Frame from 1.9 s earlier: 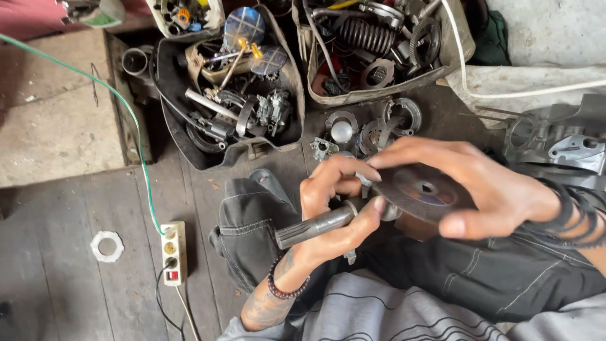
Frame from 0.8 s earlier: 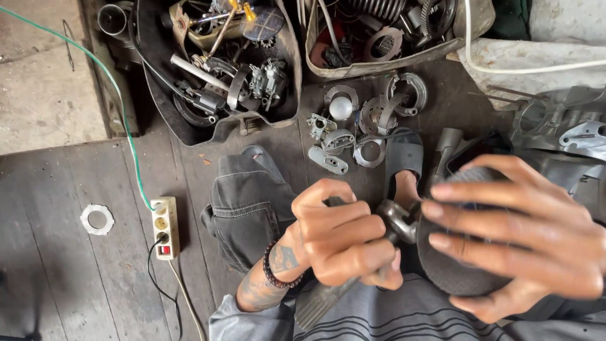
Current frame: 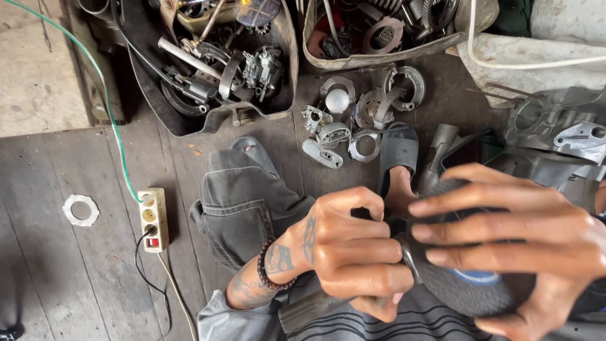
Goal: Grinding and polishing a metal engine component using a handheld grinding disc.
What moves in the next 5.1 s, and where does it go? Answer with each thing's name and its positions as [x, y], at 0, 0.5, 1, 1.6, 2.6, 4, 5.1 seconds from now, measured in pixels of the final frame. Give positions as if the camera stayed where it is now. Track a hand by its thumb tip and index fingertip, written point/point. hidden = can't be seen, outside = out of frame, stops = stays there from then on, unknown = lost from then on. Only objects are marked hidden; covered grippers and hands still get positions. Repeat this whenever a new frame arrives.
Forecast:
splined metal shaft with sector gear: [365, 279] [373, 278] [370, 274] [356, 263] [242, 101] [287, 91] [355, 144]
grinding disc with blue label: [473, 254] [494, 285] [500, 289] [538, 237] [470, 191] [406, 52] [406, 52]
small black wire brush: hidden hidden hidden hidden hidden [367, 94] [463, 164]
left hand: [407, 283]/[406, 273] [411, 271]/[401, 263] [409, 269]/[400, 260] [385, 267]/[363, 253] [224, 90]/[253, 67] [273, 98]/[323, 63] [392, 149]/[368, 118]
right hand: [476, 321]/[441, 266] [479, 317]/[463, 302] [489, 323]/[450, 282] [537, 282]/[489, 221] [444, 179]/[455, 134] [362, 101]/[364, 93] [456, 165]/[439, 131]

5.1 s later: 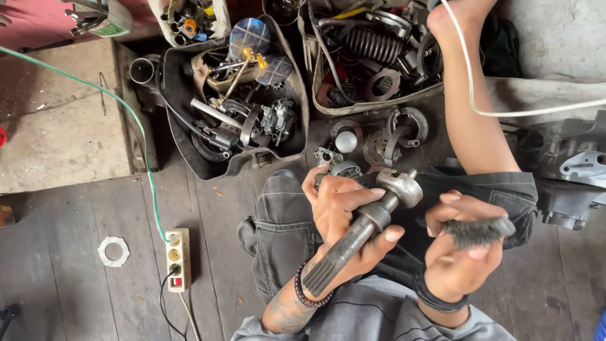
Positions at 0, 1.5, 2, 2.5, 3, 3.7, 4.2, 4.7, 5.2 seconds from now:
splined metal shaft with sector gear: [369, 220] [377, 242] [378, 249] [397, 270] [414, 269] [376, 215] [386, 212] [403, 208] [412, 231]
small black wire brush: [476, 232] [488, 219] [499, 216] [527, 218] [481, 195] [457, 196] [438, 193] [482, 201] [452, 190]
left hand: [405, 227]/[380, 194] [410, 257]/[400, 227] [410, 259]/[398, 237] [432, 275]/[417, 257] [447, 267]/[419, 250] [383, 216]/[366, 192] [376, 213]/[381, 199] [380, 193]/[405, 198] [395, 233]/[408, 203]
right hand: [469, 236]/[448, 197] [477, 229]/[491, 215] [442, 248]/[448, 216] [504, 272]/[489, 230] [486, 268]/[449, 233] [467, 207]/[431, 170] [408, 216]/[423, 214] [401, 232]/[437, 186] [396, 224]/[409, 185]

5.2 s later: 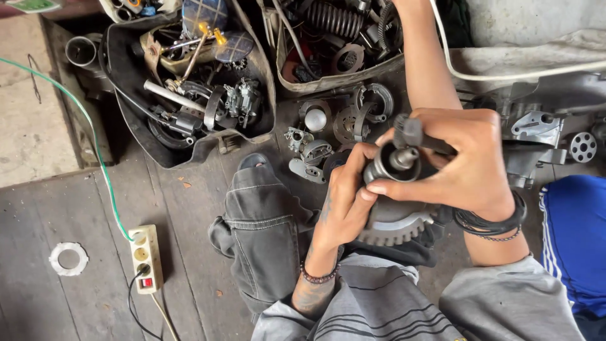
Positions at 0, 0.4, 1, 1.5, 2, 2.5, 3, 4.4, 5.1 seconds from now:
splined metal shaft with sector gear: [393, 185] [376, 175] [386, 195] [396, 195] [390, 200] [384, 201] [379, 204] [315, 200] [330, 179]
small black wire brush: [426, 140] [421, 169] [438, 166] [437, 171] [435, 175] [427, 171] [420, 164] [361, 139] hidden
left hand: [379, 187]/[385, 162] [357, 155]/[377, 117] [372, 171]/[395, 132] [390, 183]/[411, 153] [394, 203]/[401, 159] [392, 206]/[390, 151] [382, 206]/[379, 151] [270, 186]/[318, 147] [267, 224]/[320, 141]
right hand: [378, 181]/[386, 141] [417, 168]/[434, 155] [430, 168]/[455, 158] [428, 179]/[447, 162] [425, 194]/[439, 161] [419, 195]/[432, 158] [419, 175]/[423, 148] [352, 138]/[354, 133] [329, 168]/[315, 157]

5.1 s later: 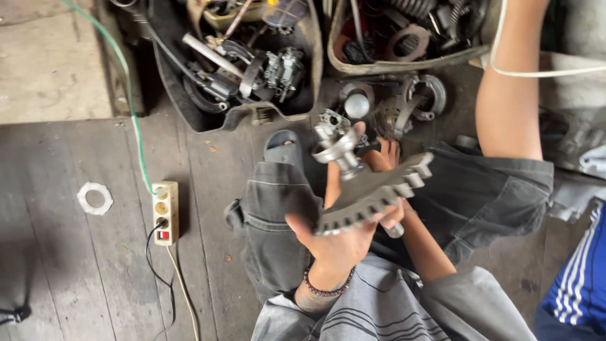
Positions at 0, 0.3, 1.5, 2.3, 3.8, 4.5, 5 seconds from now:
splined metal shaft with sector gear: [358, 180] [408, 204] [392, 225] [402, 229] [402, 276] [392, 279] [398, 273]
grinding disc with blue label: [361, 164] [358, 166] [466, 232] [474, 238] [486, 263] [501, 297] [488, 293]
left hand: [281, 213]/[356, 135] [419, 204]/[404, 155] [395, 310]/[383, 215] [408, 311]/[394, 208] [379, 298]/[398, 231] [390, 308]/[378, 250] [373, 279]/[382, 277]
right hand: [355, 159]/[343, 144] [373, 154]/[368, 124] [456, 268]/[430, 236] [454, 246]/[433, 223] [520, 263]/[491, 198] [541, 274]/[470, 204] [530, 266]/[440, 203]

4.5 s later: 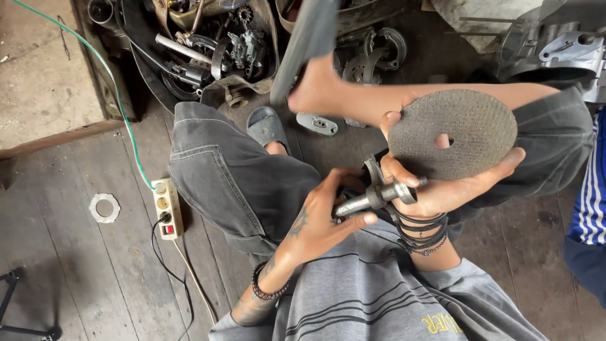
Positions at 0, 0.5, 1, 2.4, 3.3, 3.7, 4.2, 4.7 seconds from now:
splined metal shaft with sector gear: [375, 197] [385, 197] [388, 195] [365, 223] [315, 234] [317, 228] [315, 223] [322, 220]
grinding disc with blue label: [450, 137] [439, 139] [441, 126] [416, 159] [372, 234] [396, 213] [425, 188] [425, 187]
left hand: [376, 223]/[358, 175] [360, 207]/[371, 205] [370, 233]/[377, 195] [363, 229]/[363, 185] [330, 235]/[331, 221] [333, 233]/[330, 216] [327, 230]/[333, 207] [335, 226]/[339, 209]
right hand: [520, 147]/[431, 96] [506, 141]/[404, 108] [500, 125]/[429, 90] [473, 156]/[382, 130] [354, 256]/[354, 219] [364, 243]/[365, 200] [379, 228]/[388, 181] [387, 230]/[390, 178]

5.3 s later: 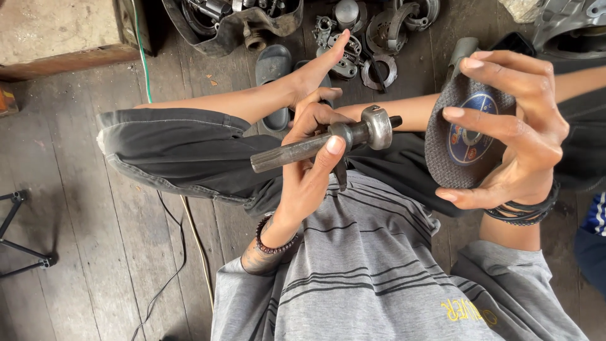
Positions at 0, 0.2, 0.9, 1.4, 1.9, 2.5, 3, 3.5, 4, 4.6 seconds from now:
splined metal shaft with sector gear: [336, 138] [336, 140] [332, 129] [333, 114] [333, 88] [326, 68] [309, 52] [303, 52] [308, 40] [314, 58]
grinding disc with blue label: [469, 129] [466, 126] [486, 117] [416, 121] [412, 89] [384, 83] [377, 71] [375, 67] [373, 39] [379, 69]
left hand: [343, 141]/[352, 129] [347, 141]/[358, 132] [336, 128]/[345, 126] [337, 108]/[344, 113] [336, 72]/[349, 87] [349, 47]/[350, 64] [326, 29]/[335, 50] [322, 26]/[329, 54] [334, 31]/[327, 54] [361, 57]/[337, 64]
right hand: [423, 186]/[446, 114] [423, 185]/[442, 113] [452, 172]/[474, 102] [398, 172]/[403, 105] [390, 134]/[398, 71] [362, 123]/[361, 71] [352, 113]/[352, 57] [347, 108]/[347, 52] [348, 85]/[341, 32] [507, 58]/[546, 53]

